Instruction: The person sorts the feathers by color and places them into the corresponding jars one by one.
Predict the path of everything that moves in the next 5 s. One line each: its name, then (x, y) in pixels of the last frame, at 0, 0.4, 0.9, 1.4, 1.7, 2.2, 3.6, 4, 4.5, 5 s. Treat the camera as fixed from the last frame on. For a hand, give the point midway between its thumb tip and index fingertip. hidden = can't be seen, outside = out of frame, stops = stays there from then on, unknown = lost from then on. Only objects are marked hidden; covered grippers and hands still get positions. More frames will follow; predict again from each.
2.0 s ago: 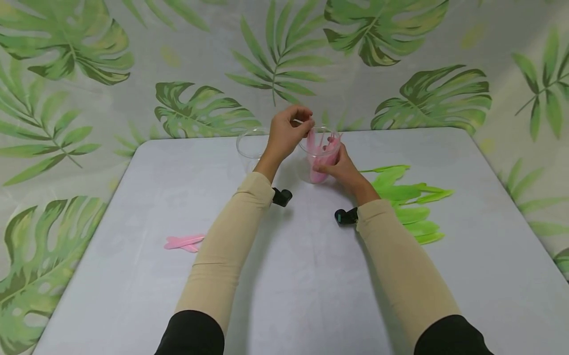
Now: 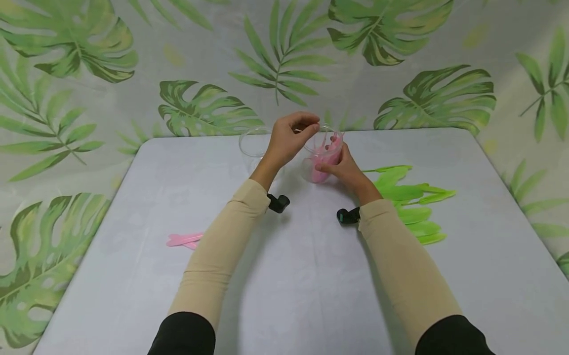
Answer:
pink feather: (188, 244) (188, 244) (188, 244) (188, 244) (202, 249) (203, 248) hidden (264, 199) (291, 167) (315, 123)
left hand: (322, 125) (304, 155) (227, 215) (209, 251) (215, 255) (217, 251) (251, 204) (282, 179) (305, 139) (324, 90)

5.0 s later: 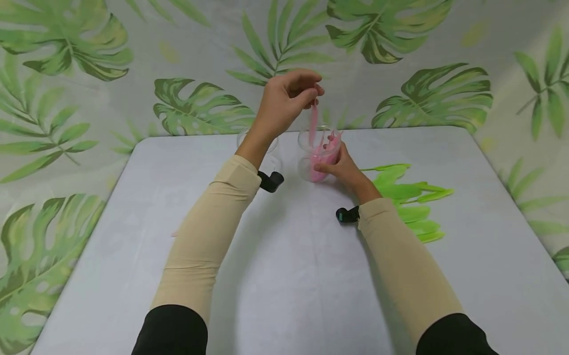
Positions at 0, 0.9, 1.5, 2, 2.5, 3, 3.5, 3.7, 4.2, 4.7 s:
pink feather: (314, 122) (318, 155) (317, 156) (317, 157) (317, 157) (318, 156) (319, 157) hidden hidden hidden
left hand: (323, 89) (328, 124) (328, 126) (326, 126) (327, 129) (325, 128) (263, 177) (236, 206) (222, 223) (224, 225)

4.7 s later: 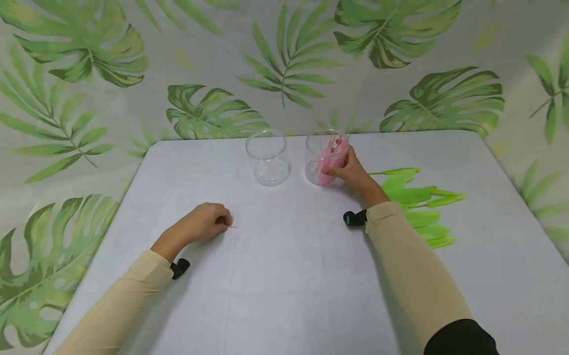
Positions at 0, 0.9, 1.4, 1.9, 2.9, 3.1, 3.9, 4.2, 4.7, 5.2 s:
pink feather: (219, 225) (213, 221) (210, 219) (228, 205) (310, 133) (322, 129) (326, 148) (326, 152) stops
left hand: (233, 226) (233, 204) (237, 191) (247, 179) (320, 103) (326, 99) (328, 118) (329, 127) (331, 130) (331, 132)

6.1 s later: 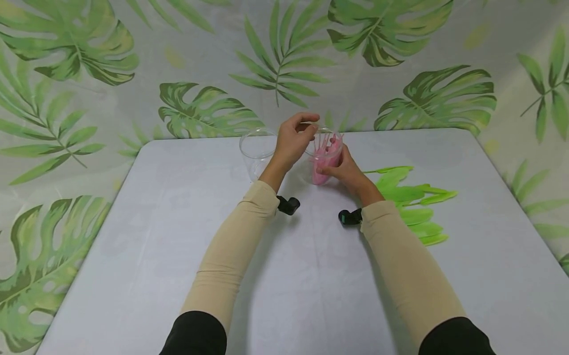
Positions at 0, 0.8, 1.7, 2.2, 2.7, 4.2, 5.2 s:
narrow green feather: (391, 170) (391, 170) (391, 170) (391, 170) (391, 170) (379, 176) hidden
left hand: (321, 123) (286, 152) (254, 168) (252, 148) (262, 147) stops
right hand: (328, 154) (338, 148) (384, 173) (379, 180) (381, 173) (366, 176) (369, 157)

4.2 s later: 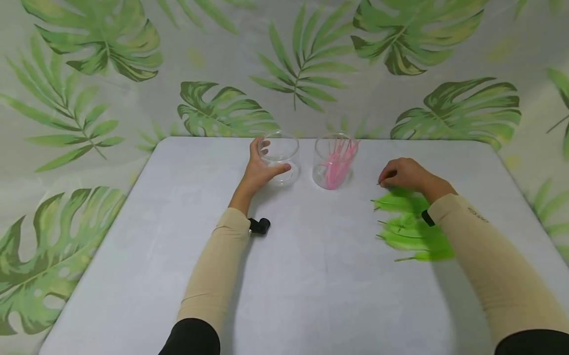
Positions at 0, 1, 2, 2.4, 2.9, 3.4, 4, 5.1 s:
narrow green feather: (395, 184) hidden (408, 90) (348, 88) (293, 125) (287, 144) (287, 149) (283, 165)
right hand: (381, 184) (385, 164) (414, 62) (356, 60) (301, 99) (294, 118) (292, 122) (293, 137)

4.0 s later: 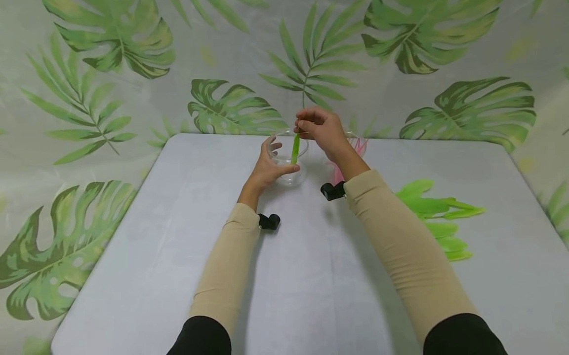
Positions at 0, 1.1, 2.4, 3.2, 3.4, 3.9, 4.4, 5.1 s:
narrow green feather: (295, 148) (291, 163) stops
broad green feather: (427, 206) (427, 206) (427, 206) (428, 198) (429, 196) (428, 192) (431, 185) (419, 122)
right hand: (300, 121) (301, 136) (394, 195) (390, 205) (391, 203) (394, 189) (398, 176) (397, 88)

